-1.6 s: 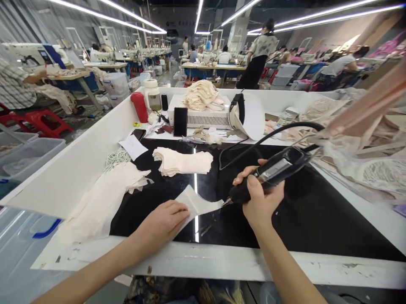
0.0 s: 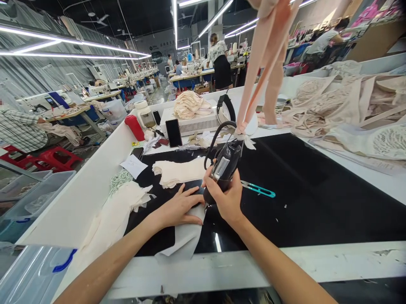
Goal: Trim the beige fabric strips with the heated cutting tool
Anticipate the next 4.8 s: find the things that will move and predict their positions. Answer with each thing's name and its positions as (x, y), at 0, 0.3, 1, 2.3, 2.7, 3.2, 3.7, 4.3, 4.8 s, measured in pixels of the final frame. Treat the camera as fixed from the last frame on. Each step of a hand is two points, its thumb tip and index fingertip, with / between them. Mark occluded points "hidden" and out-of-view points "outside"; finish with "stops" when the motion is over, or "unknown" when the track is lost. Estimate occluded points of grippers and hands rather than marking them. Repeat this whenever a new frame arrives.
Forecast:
black heated cutting tool: (223, 167) (218, 169) (228, 168) (227, 178) (231, 175) (227, 178) (242, 175) (250, 189) (253, 187)
beige fabric piece: (187, 232) (187, 233) (187, 232) (186, 233) (186, 235) (186, 241) (190, 216) (192, 228) (195, 230)
left hand: (202, 226)/(208, 207) (202, 226)/(211, 201) (204, 227)/(204, 212) (205, 226)/(211, 207) (198, 230)/(202, 213) (195, 220)/(197, 222) (188, 229)/(199, 232) (197, 210)/(203, 208) (198, 212)/(203, 213)
right hand: (204, 177)/(213, 170) (198, 181)/(208, 173) (208, 177)/(216, 170) (205, 188)/(215, 173) (209, 187)/(218, 172) (205, 187)/(214, 175) (217, 184)/(227, 169) (224, 200)/(232, 182) (227, 196)/(236, 178)

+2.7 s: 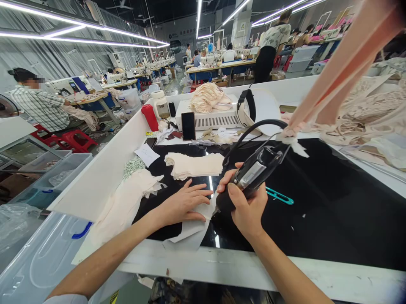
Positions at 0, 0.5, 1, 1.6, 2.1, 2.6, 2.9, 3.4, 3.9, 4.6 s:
black heated cutting tool: (251, 174) (246, 176) (264, 175) (273, 190) (278, 189) (249, 158) (246, 159) (249, 159) (247, 161) (249, 166)
beige fabric piece: (192, 226) (193, 232) (198, 208) (199, 220) (202, 222) (202, 224) stops
left hand: (205, 223)/(210, 208) (204, 213)/(205, 215) (196, 221)/(205, 226) (205, 204)/(212, 203) (206, 206)/(211, 208) stops
right hand: (225, 182)/(236, 168) (220, 183)/(232, 171) (235, 181)/(247, 167) (241, 198)/(251, 180) (246, 195)/(257, 177) (227, 164)/(240, 153) (223, 164)/(236, 153) (225, 165)/(238, 154) (223, 167)/(237, 156) (227, 170)/(240, 160)

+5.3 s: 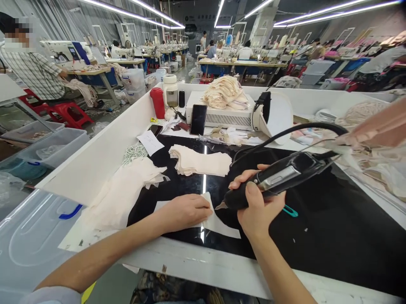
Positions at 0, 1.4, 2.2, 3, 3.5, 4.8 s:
black heated cutting tool: (277, 178) (316, 205) (320, 213) (295, 193) (284, 189) (355, 184)
beige fabric piece: (197, 216) (184, 206) (183, 209) (180, 209) (180, 210) (199, 217)
left hand: (208, 216)/(210, 216) (214, 229)/(219, 227) (217, 233)/(221, 228) (215, 233)/(222, 229) (216, 235)/(223, 229) (215, 193)/(219, 194)
right hand: (244, 179)/(260, 170) (273, 203)/(288, 191) (274, 209)/(290, 196) (255, 192)/(270, 182) (249, 187)/(264, 177) (218, 217)/(205, 201)

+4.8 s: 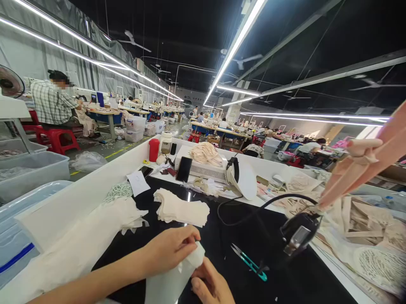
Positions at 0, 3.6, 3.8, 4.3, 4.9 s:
beige fabric piece: (173, 275) (138, 264) (155, 287) (163, 277) (165, 275)
left hand: (192, 245)/(196, 246) (152, 231)/(145, 238) (166, 250)/(158, 254) (176, 255)/(166, 260) (176, 247)/(172, 255)
right hand: (192, 275)/(182, 256) (176, 263)/(173, 243) (168, 275)/(158, 269) (166, 271)/(168, 270) (162, 286)/(168, 302)

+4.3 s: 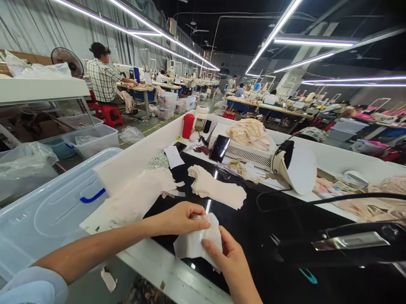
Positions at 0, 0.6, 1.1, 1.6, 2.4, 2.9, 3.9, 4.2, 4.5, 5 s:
black heated cutting tool: (343, 245) (343, 245) (343, 245) (343, 245) (343, 245) (343, 245) (377, 246) (362, 243) (353, 258) (314, 256)
beige fabric piece: (198, 240) (199, 238) (199, 241) (215, 231) (210, 233) (208, 230) (204, 225) stops
left hand: (211, 226)/(200, 227) (210, 220)/(205, 225) (209, 218)/(204, 225) (214, 252)/(208, 239) (202, 252)/(205, 247) (210, 256)/(215, 252) (220, 265)/(218, 266) (220, 264)/(213, 265) (219, 260)/(219, 265) (222, 263)/(222, 269)
right hand: (203, 237)/(202, 235) (197, 247)/(200, 258) (193, 254)/(200, 264) (228, 220)/(217, 213) (253, 247)/(232, 228) outside/(239, 301) (344, 252)/(369, 230) (303, 248)/(339, 234) (301, 262)/(312, 225) (277, 252)/(294, 225)

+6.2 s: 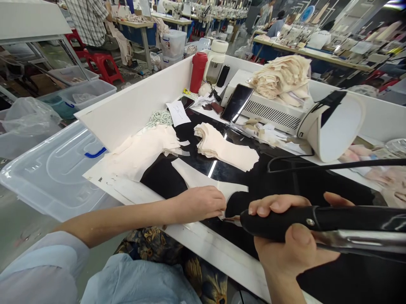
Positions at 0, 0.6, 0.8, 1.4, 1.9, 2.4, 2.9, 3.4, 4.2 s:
black heated cutting tool: (336, 228) (333, 229) (333, 229) (333, 229) (343, 225) (339, 222) (337, 222) (357, 235) (367, 209)
beige fabric piece: (207, 182) (207, 181) (206, 181) (206, 182) (206, 182) (205, 181) (205, 182) (202, 186) (194, 185)
left hand: (225, 213)/(222, 213) (218, 209)/(222, 217) (219, 212)/(221, 219) (218, 213)/(219, 218) (217, 213)/(219, 217) (215, 213)/(218, 217) (215, 214)/(220, 216) (212, 222)/(214, 222) (228, 215)/(232, 209)
right hand: (287, 215)/(328, 197) (290, 216)/(330, 199) (288, 215)/(328, 199) (295, 219)/(330, 200) (296, 209)/(331, 193) (287, 205)/(326, 192) (284, 206)/(323, 192) (289, 218)/(328, 199) (310, 193)/(362, 190)

